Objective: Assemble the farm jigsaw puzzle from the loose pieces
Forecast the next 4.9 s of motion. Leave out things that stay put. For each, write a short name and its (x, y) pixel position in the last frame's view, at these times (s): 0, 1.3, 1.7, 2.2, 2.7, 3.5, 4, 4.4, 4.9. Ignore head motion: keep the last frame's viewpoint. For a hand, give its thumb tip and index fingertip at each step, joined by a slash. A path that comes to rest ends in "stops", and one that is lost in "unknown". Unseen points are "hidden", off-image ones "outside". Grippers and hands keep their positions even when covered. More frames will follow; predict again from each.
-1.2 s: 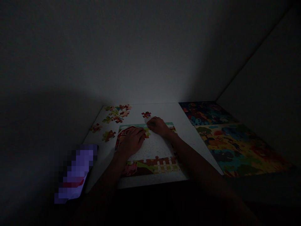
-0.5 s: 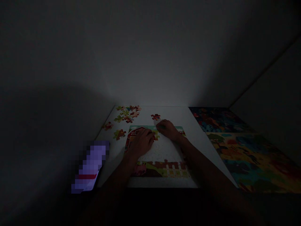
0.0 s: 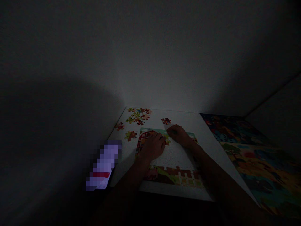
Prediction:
left hand: (165, 143)/(166, 140) (158, 137)/(165, 135) (160, 140)/(166, 140) (162, 141)/(164, 137) (160, 141)/(163, 132) stops
right hand: (168, 132)/(167, 132) (163, 120)/(161, 119) (149, 117)/(148, 118) (134, 120)/(135, 121) (129, 124)/(132, 120) (135, 118)/(139, 114) (136, 117)/(139, 113) (136, 118)/(140, 116) (138, 117)/(139, 114)

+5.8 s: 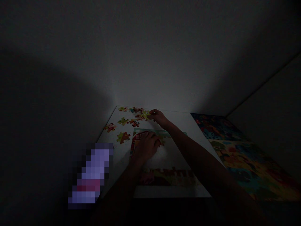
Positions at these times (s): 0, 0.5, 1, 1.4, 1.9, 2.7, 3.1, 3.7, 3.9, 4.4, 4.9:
yellow-green puzzle piece: (146, 116) (164, 120) (169, 126) (171, 131) (170, 137) (167, 138) stops
right hand: (147, 117)/(150, 114) (165, 122)/(168, 120) (171, 129)/(170, 121) (174, 132)/(171, 124) (173, 137)/(168, 131) (172, 140)/(166, 133) (168, 143)/(165, 133) (168, 144)/(164, 134) stops

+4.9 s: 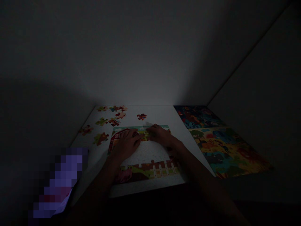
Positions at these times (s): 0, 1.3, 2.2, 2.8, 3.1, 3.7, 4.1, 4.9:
left hand: (139, 140)/(142, 137) (139, 140)/(142, 137) (139, 138)/(141, 136) (131, 131)/(134, 130) (132, 134)/(134, 132) (134, 137)/(134, 130) (135, 136)/(134, 130) (107, 122)/(105, 118)
right hand: (148, 138)/(145, 131) (148, 138)/(146, 134) (159, 123)/(156, 122) stops

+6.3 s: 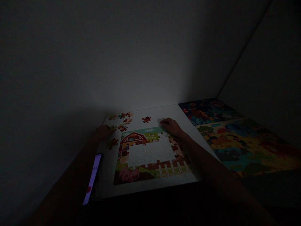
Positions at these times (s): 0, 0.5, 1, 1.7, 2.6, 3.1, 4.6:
green puzzle piece: (113, 129) (113, 128) (113, 128) (133, 128) (158, 136) (161, 136) (163, 135)
left hand: (115, 130)/(111, 132) (114, 130)/(110, 130) (115, 128)/(111, 128) (134, 131)/(132, 125) (157, 141)/(158, 134) (159, 141)/(161, 134) (162, 140)/(165, 136)

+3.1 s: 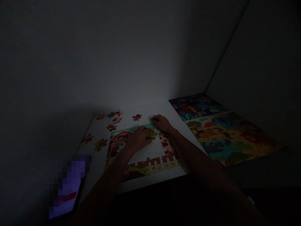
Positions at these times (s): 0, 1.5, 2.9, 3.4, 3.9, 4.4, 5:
right hand: (153, 121)/(150, 120) (153, 121)/(150, 120) (151, 127)/(149, 122) (150, 130)/(149, 122) (150, 131)/(149, 123) (154, 130)/(149, 123) (156, 132)/(150, 125)

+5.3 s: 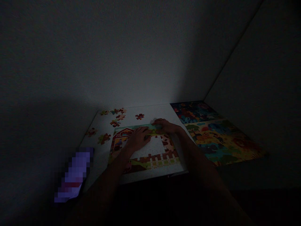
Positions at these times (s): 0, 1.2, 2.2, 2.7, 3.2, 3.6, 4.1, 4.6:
left hand: (149, 137)/(151, 132) (134, 140)/(136, 137) (118, 142)/(122, 138) (113, 145)/(121, 138) stops
right hand: (157, 133)/(152, 125) (156, 134)/(152, 126) (155, 119)/(150, 118) (138, 119)/(137, 116) (141, 118)/(138, 114) (143, 120)/(138, 115) (142, 120)/(139, 115) (141, 118)/(142, 115)

